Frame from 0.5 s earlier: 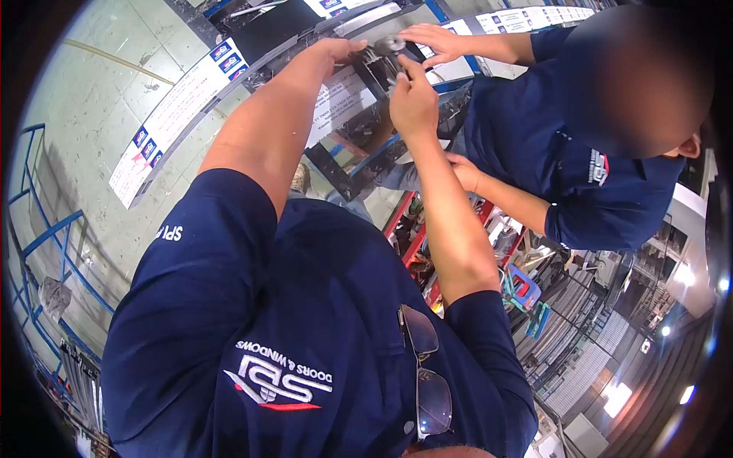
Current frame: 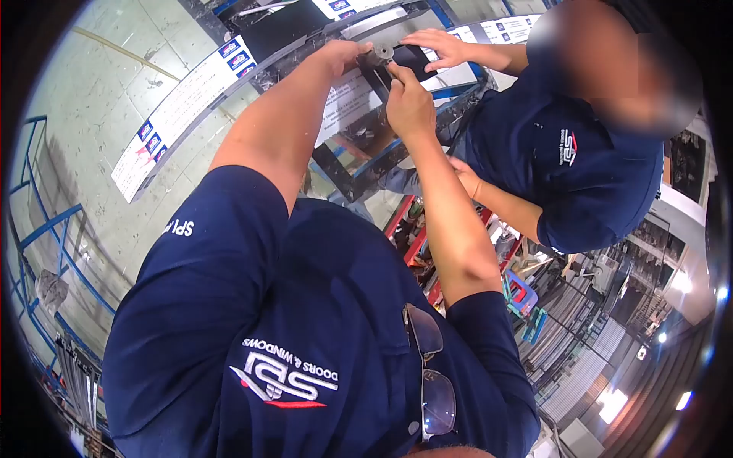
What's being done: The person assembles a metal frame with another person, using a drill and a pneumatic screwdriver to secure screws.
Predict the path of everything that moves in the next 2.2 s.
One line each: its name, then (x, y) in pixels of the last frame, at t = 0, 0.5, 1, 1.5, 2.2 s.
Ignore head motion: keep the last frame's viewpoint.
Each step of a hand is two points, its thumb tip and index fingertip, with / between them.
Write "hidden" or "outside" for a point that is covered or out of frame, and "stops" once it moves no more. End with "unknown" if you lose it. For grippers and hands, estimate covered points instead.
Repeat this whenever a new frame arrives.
small metal hammer: (389, 66) (432, 131) (413, 129) (421, 192) (416, 212)
left hand: (374, 47)/(367, 57) (387, 59)/(369, 58) (390, 61)/(372, 58) (377, 78)/(408, 51) (374, 80)/(404, 72)
right hand: (397, 85)/(394, 71) (427, 144)/(434, 129) (412, 147)/(415, 130) (417, 202)/(424, 187) (413, 224)/(418, 210)

